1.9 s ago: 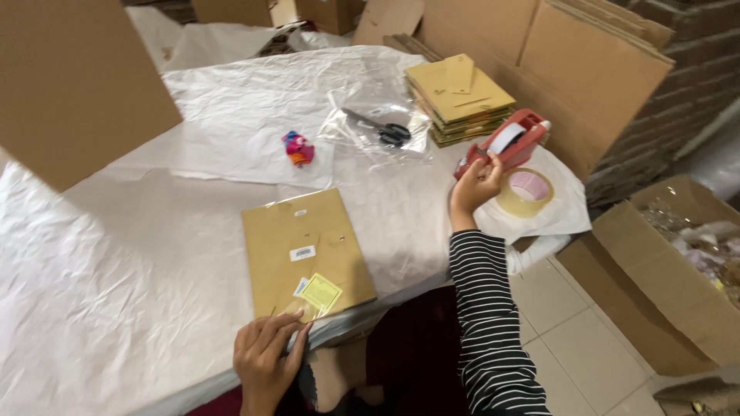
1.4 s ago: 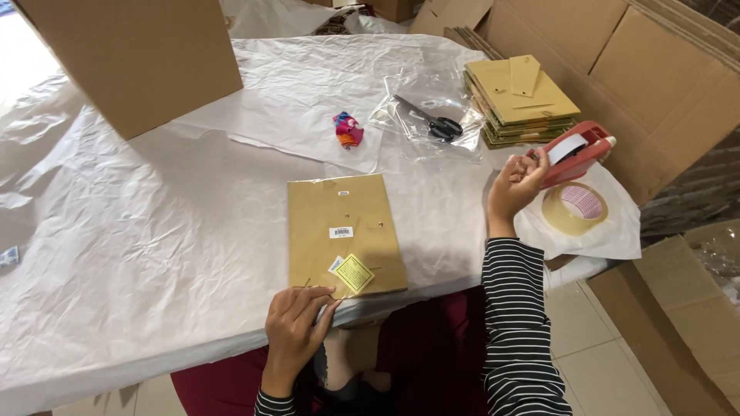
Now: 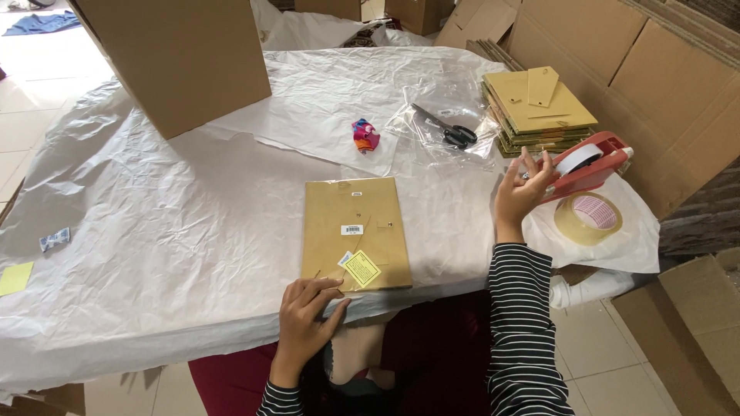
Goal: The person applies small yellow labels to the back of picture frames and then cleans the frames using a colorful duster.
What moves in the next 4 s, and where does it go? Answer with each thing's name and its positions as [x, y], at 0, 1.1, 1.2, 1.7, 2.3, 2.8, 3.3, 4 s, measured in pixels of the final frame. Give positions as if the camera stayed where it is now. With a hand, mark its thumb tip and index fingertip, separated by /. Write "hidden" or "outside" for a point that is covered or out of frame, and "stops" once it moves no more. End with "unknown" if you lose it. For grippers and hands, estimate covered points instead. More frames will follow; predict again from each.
small yellow label: [14, 278] [14, 278] [14, 278] [14, 278] [14, 278] [3, 273] [36, 258] [41, 257]
left hand: [347, 300]/[342, 295] [344, 299]/[340, 294] [341, 297]/[339, 295] [238, 289]/[210, 263] [32, 274]/[3, 271] [19, 275]/[13, 272] [51, 261]/[27, 250] [66, 249]/[35, 249]
right hand: [517, 158]/[543, 152] [504, 162]/[504, 161] [501, 161]/[501, 161] [490, 165]/[500, 160] [492, 168]/[507, 162] [488, 168]/[501, 161] [478, 170]/[491, 162] [472, 171]/[485, 163]

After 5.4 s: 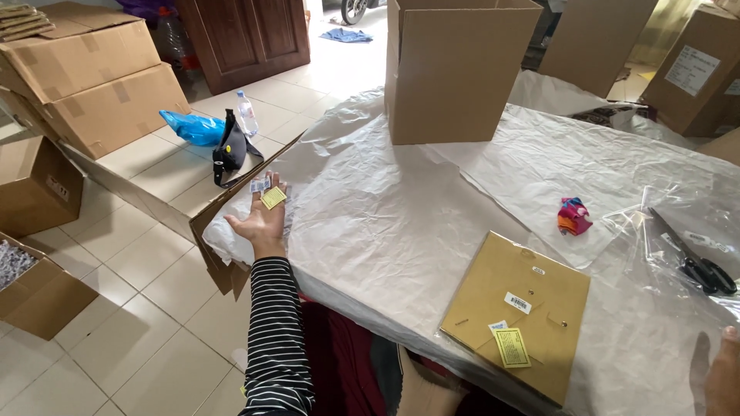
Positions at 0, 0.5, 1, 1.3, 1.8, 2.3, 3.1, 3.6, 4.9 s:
plastic-wrapped picture frame: [518, 314] [518, 314] [518, 314] [518, 314] [518, 314] [518, 314] [515, 331] [515, 333] [530, 310]
small yellow label: [273, 198] [281, 210] [286, 210] [290, 211] [297, 211] stops
small blue-and-white sachet: [260, 184] [270, 192] [282, 201] [291, 208] stops
left hand: [223, 215]/[254, 178] [266, 181]/[247, 187] [292, 188]/[277, 187] [314, 189]/[303, 183] [481, 369]/[490, 349] [486, 367]/[501, 362] [491, 392]/[494, 390] [488, 395]/[493, 394] [518, 353]/[519, 352]

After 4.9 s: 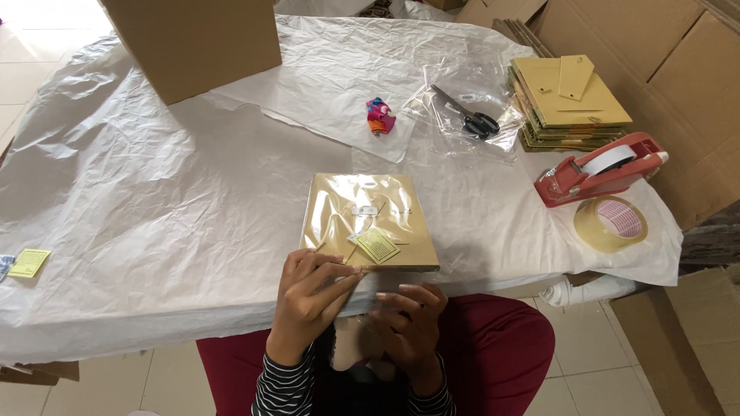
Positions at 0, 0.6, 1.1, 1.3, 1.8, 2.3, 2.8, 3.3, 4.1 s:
left hand: [359, 279]/[359, 278] [355, 286]/[358, 281] [353, 288]/[355, 285] [355, 288]/[356, 286] [355, 292]/[355, 291] [353, 292]/[355, 292] stops
right hand: [371, 314]/[378, 318] [375, 291]/[381, 300] [381, 293]/[376, 293] [382, 291]/[376, 294] [376, 295]/[378, 303] [375, 298]/[372, 303] [382, 307]/[377, 304] [370, 307]/[372, 311] [383, 300]/[372, 299]

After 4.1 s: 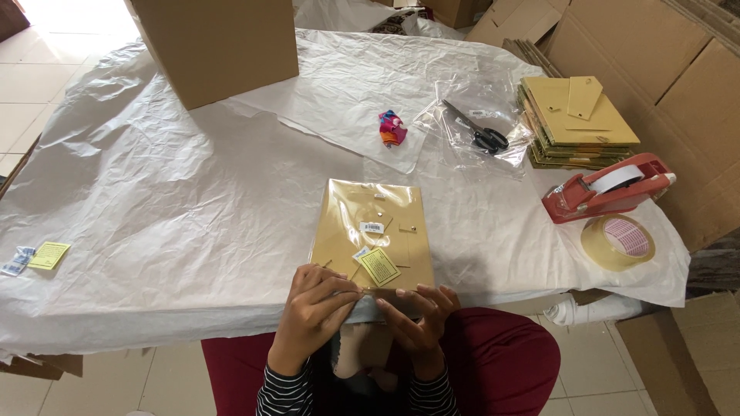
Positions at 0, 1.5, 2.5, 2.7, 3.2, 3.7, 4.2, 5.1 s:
right hand: [391, 307]/[380, 305] [371, 317]/[366, 316] [382, 303]/[374, 304] [377, 304]/[374, 306] [377, 302]/[376, 308] [378, 299]/[388, 306] [373, 301]/[372, 302] [376, 296]/[377, 298]

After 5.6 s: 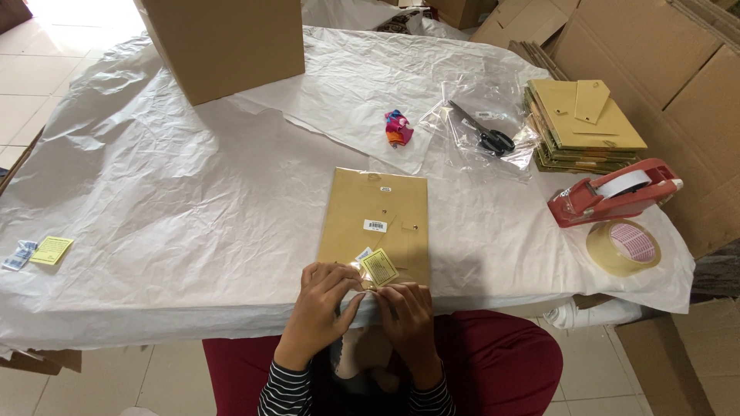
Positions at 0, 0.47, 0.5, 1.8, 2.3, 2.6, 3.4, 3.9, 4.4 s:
plastic-wrapped picture frame: [375, 231] [378, 229] [378, 228] [414, 215] [413, 216] [415, 219] [424, 233] [395, 244] [342, 209]
left hand: [365, 295]/[363, 289] [371, 284]/[366, 280] [372, 283]/[366, 280] [411, 255]/[403, 258] [408, 252]/[382, 218] [403, 256]/[384, 221] [381, 258]/[377, 226] [334, 240]/[314, 211] [313, 221]/[299, 190]
right hand: [375, 293]/[379, 293] [378, 288]/[387, 287] [378, 287]/[388, 286] [419, 252]/[432, 264] [441, 252]/[454, 264] [449, 257]/[472, 250] [475, 287]/[484, 266] [479, 254]/[498, 225] [381, 230]/[386, 200]

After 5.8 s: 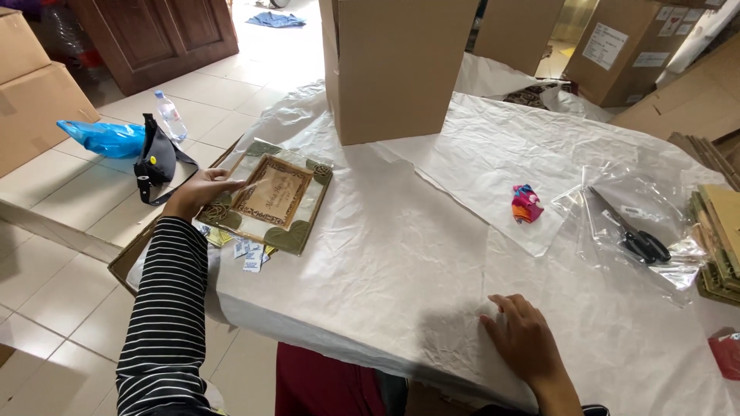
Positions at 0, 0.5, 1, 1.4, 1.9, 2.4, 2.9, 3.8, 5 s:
plastic-wrapped picture frame: [268, 194] [339, 184] stops
picture frame with green corners: [726, 222] [726, 222] [726, 222] [726, 222] [726, 222] [726, 222] outside outside [532, 203]
left hand: [244, 184]/[238, 178] [244, 184]/[229, 171] [423, 240]/[424, 207] [529, 262]/[519, 239] [526, 265]/[516, 241] [518, 265]/[518, 238] [525, 263]/[518, 240] [522, 264]/[516, 241] [464, 172]/[464, 188]
right hand: [484, 318]/[492, 299] [483, 317]/[491, 298] [484, 317]/[490, 301] [514, 328]/[522, 302] [720, 253]/outside [735, 265]/outside outside outside [605, 194]/[603, 186]

